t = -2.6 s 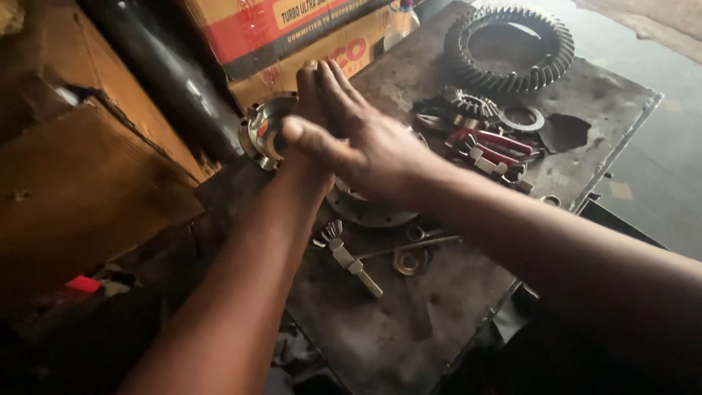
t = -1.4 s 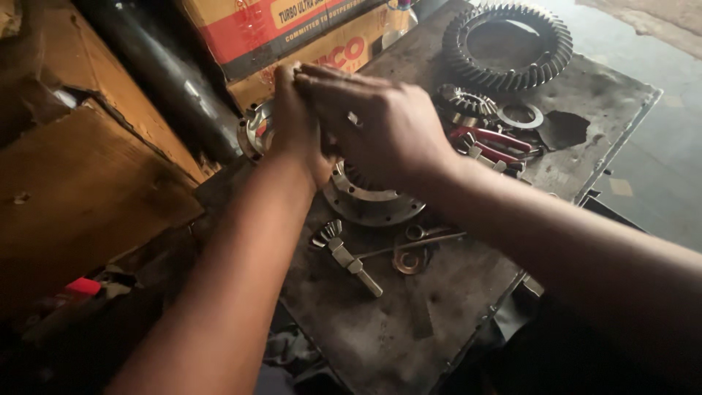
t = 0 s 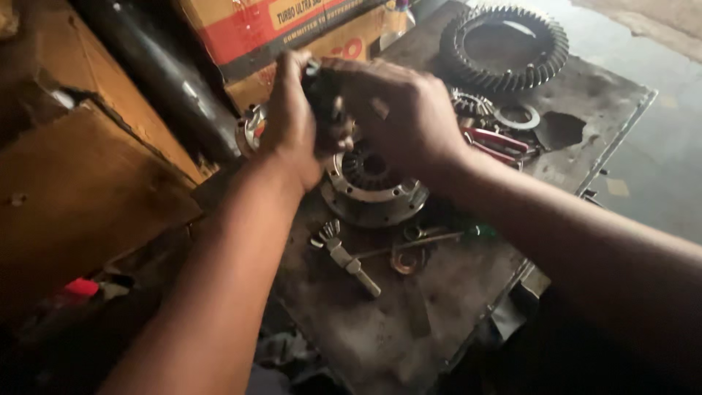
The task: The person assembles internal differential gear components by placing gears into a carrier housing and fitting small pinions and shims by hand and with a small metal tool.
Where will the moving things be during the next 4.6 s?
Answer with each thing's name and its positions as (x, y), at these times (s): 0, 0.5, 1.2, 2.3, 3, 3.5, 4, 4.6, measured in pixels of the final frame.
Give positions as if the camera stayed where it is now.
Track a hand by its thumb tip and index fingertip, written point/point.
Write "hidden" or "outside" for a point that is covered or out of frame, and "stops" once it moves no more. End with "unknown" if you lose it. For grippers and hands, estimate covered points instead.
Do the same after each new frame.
small dark metal bevel gear: (324, 101) (322, 95) (322, 97) (312, 98) (314, 90) (326, 101) (321, 97) (316, 94)
left hand: (303, 46)/(331, 82) (298, 51)/(336, 45) (296, 49)/(330, 53) (273, 43)/(319, 42) (265, 31)/(316, 44) (297, 40)/(335, 54) (279, 38)/(332, 47) (275, 48)/(318, 53)
right hand: (351, 86)/(336, 60) (337, 92)/(326, 65) (342, 116)/(318, 88) (332, 117)/(310, 84) (323, 114)/(323, 68) (343, 108)/(321, 69) (337, 113)/(314, 78) (339, 102)/(316, 72)

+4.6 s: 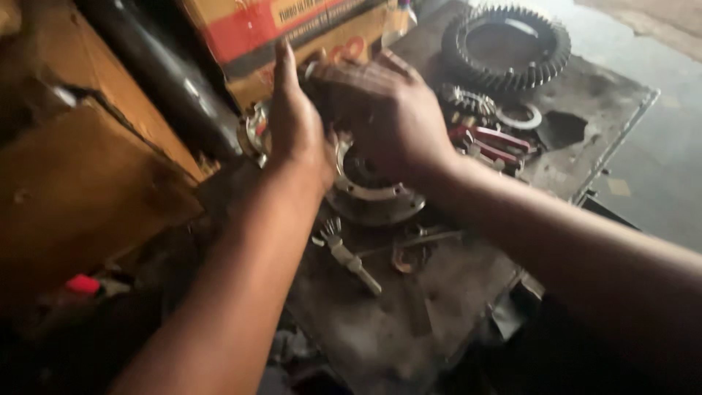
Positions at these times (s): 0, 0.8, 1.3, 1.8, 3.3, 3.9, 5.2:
left hand: (278, 48)/(321, 53) (289, 41)/(330, 46) (288, 47)/(318, 43) (307, 50)/(332, 60) (278, 37)/(318, 46) (267, 33)/(301, 29) (269, 24)/(305, 27)
right hand: (341, 102)/(319, 72) (345, 104)/(325, 77) (337, 96)/(327, 70) (346, 89)/(323, 53) (325, 122)/(328, 53) (324, 125)/(318, 59) (327, 116)/(316, 62)

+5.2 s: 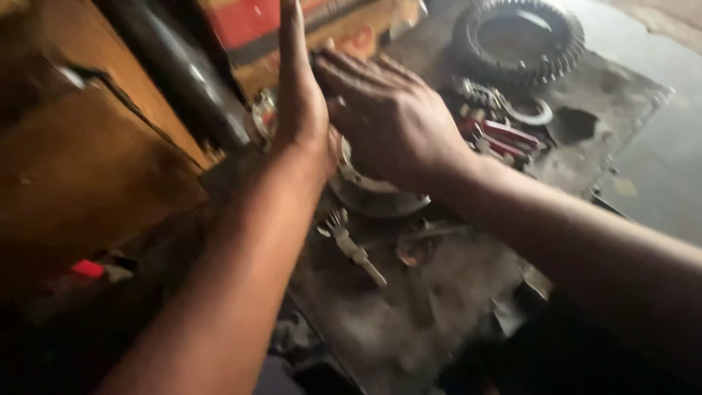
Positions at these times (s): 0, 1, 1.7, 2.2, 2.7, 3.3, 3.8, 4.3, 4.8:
left hand: (282, 14)/(316, 19) (291, 8)/(327, 43) (304, 22)/(321, 31) (288, 27)/(337, 50) (280, 20)/(336, 47) (290, 22)/(330, 39) (301, 21)/(341, 49) (297, 25)/(325, 34) (301, 28)/(335, 40)
right hand: (338, 109)/(329, 54) (351, 92)/(331, 57) (357, 84)/(339, 63) (344, 91)/(329, 72) (345, 97)/(327, 74) (345, 100)/(327, 79) (348, 105)/(332, 82) (356, 106)/(335, 80) (354, 106)/(328, 84)

